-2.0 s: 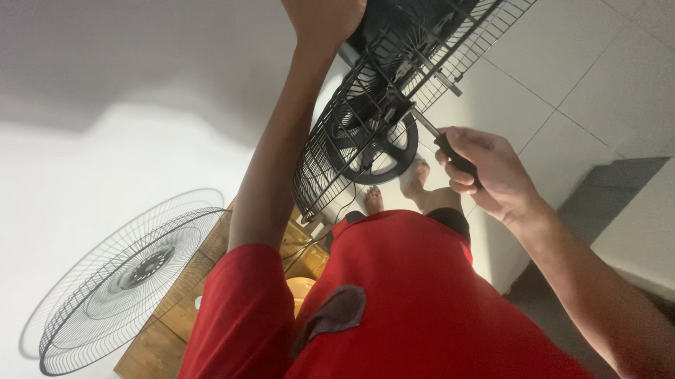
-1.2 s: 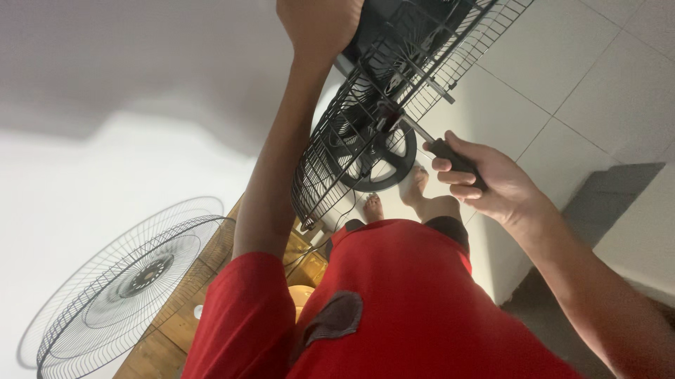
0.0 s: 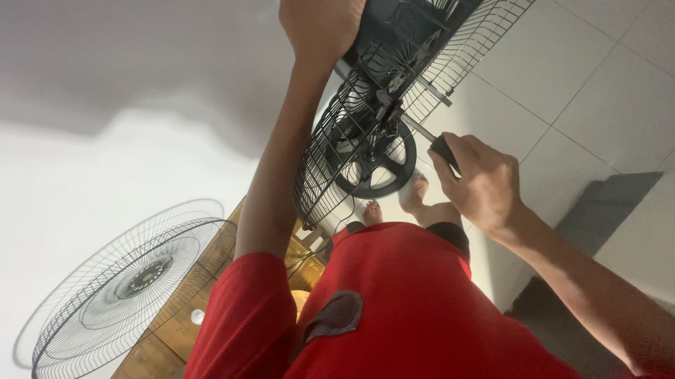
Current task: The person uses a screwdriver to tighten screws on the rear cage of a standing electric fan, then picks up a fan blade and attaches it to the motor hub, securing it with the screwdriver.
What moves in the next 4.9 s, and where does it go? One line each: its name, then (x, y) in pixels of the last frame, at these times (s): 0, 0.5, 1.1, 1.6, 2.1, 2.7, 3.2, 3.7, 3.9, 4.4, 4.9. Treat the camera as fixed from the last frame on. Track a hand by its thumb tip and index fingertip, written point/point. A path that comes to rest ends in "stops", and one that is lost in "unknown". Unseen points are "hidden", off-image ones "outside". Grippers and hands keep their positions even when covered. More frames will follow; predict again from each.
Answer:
black-handled screwdriver: (436, 141) (437, 141) (444, 140) (443, 139) (460, 156) (409, 275) (386, 372) (360, 365) (358, 362) (363, 363) (365, 358)
right hand: (432, 153)/(444, 142) (437, 142)/(426, 155) (438, 150)/(451, 142) (441, 148)/(447, 167) (456, 167)/(459, 171) (415, 282)/(424, 290) outside/(402, 375) (361, 376)/(372, 372) (360, 373)/(370, 371) (363, 374)/(373, 374) (364, 369)/(376, 370)

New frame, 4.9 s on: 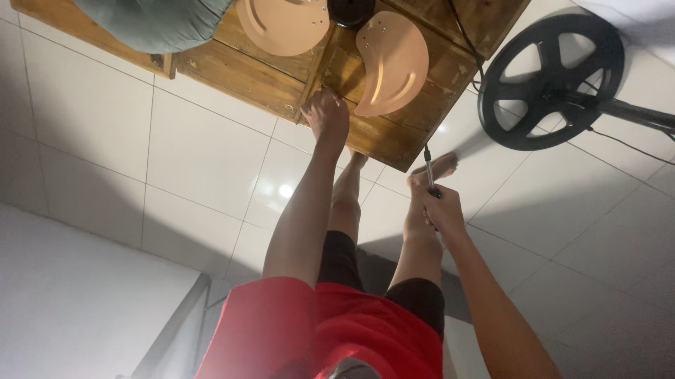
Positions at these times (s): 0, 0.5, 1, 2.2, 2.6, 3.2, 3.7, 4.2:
black-handled screwdriver: (431, 184) (439, 188) (510, 254) outside outside outside outside hidden
small metal screw: (335, 100) (340, 126) (471, 248) outside outside hidden hidden hidden
left hand: (336, 101)/(332, 98) (348, 126)/(342, 125) (469, 248)/(467, 240) outside unknown
right hand: (415, 186)/(424, 206) (423, 192)/(431, 209) (480, 261)/(474, 247) outside outside unknown

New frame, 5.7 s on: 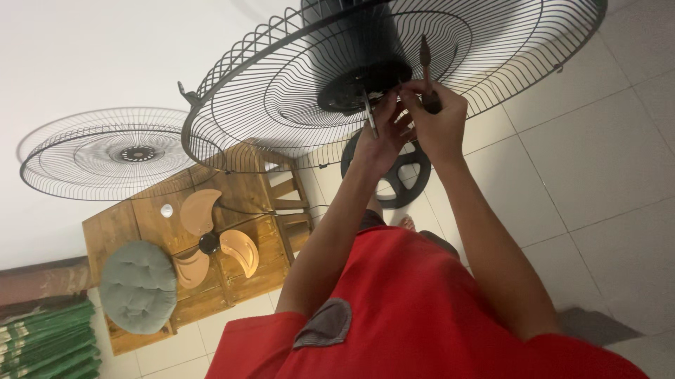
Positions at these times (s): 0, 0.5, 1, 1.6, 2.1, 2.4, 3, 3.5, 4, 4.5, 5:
black-handled screwdriver: (428, 89) (455, 103) (464, 164) (458, 164) (458, 164) (458, 161) (453, 161) (454, 160) (453, 162) (451, 160) (448, 158)
small metal screw: (400, 84) (415, 86) (427, 87) (429, 90) (427, 90) (426, 88) (429, 88) (425, 87) (428, 84) stops
left hand: (390, 98)/(403, 90) (406, 98)/(415, 93) (424, 99)/(430, 96) (425, 102)/(429, 101) (423, 102)/(428, 99) (423, 100)/(430, 99) (430, 106)/(443, 103) (420, 98)/(437, 95) (422, 96)/(434, 97) (423, 93)/(433, 98) (421, 91)/(429, 94)
right hand: (406, 94)/(404, 89) (434, 112)/(439, 96) (457, 177)/(465, 144) (450, 177)/(459, 145) (450, 176)/(459, 145) (450, 174)/(459, 143) (468, 160)/(443, 144) (463, 172)/(450, 165) (459, 174)/(454, 178) (460, 175)/(444, 171) (461, 174)/(448, 171)

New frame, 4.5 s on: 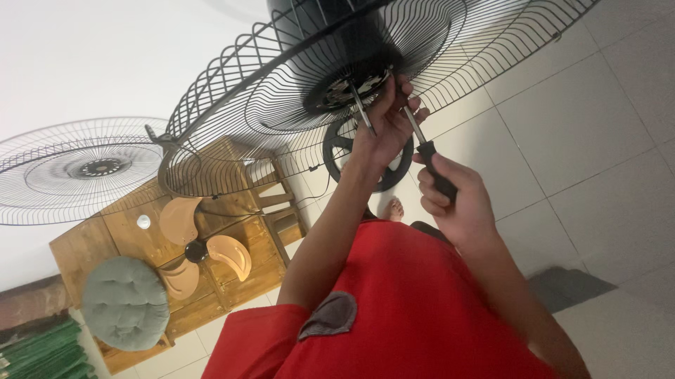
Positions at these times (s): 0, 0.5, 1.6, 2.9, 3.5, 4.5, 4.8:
left hand: (388, 83)/(398, 87) (385, 81)/(394, 83) (385, 83)/(392, 83) (386, 87)/(391, 86) (385, 86)/(391, 86) (378, 92)/(398, 88) (354, 103)/(398, 90)

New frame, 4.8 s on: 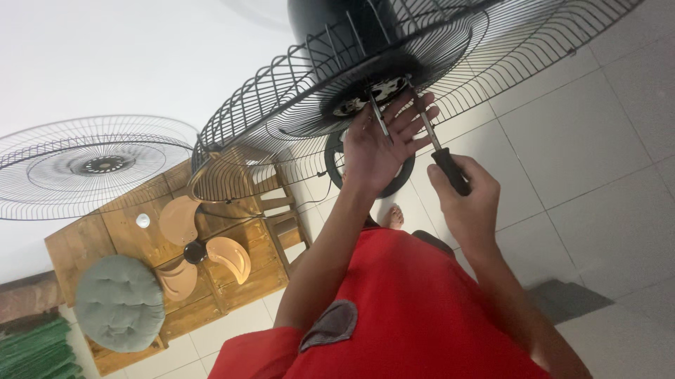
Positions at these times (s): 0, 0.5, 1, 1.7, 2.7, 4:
left hand: (366, 105)/(411, 94) (377, 111)/(388, 123) (380, 110)/(390, 125) (374, 105)/(387, 119) (375, 105)/(387, 118) (379, 106)/(395, 118)
right hand: (436, 168)/(439, 164) (442, 160)/(428, 167) (432, 169)/(438, 168) (433, 162)/(442, 156) (439, 158)/(438, 164) (445, 156)/(420, 152)

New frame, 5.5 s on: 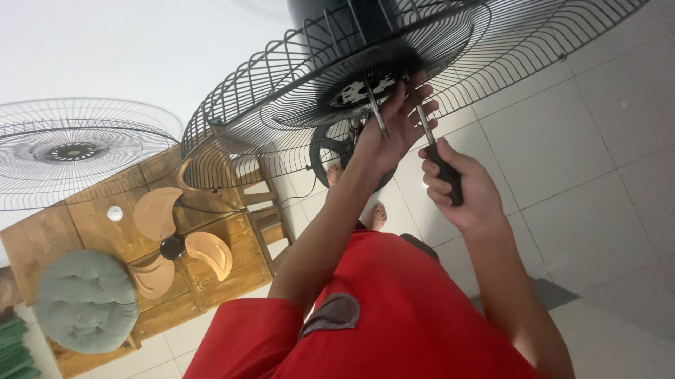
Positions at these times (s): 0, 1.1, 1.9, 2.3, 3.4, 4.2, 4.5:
black-handled screwdriver: (432, 145) (521, 135) (548, 165) (538, 166) (527, 180) (519, 179) (514, 180)
left hand: (398, 86)/(420, 80) (503, 295)/(512, 262) outside outside outside (497, 1)/outside outside
right hand: (446, 139)/(424, 153) (512, 149)/(527, 141) (536, 178)/(554, 171) (539, 178)/(522, 183) (538, 178)/(511, 195) (514, 188)/(503, 199) (525, 178)/(504, 196)

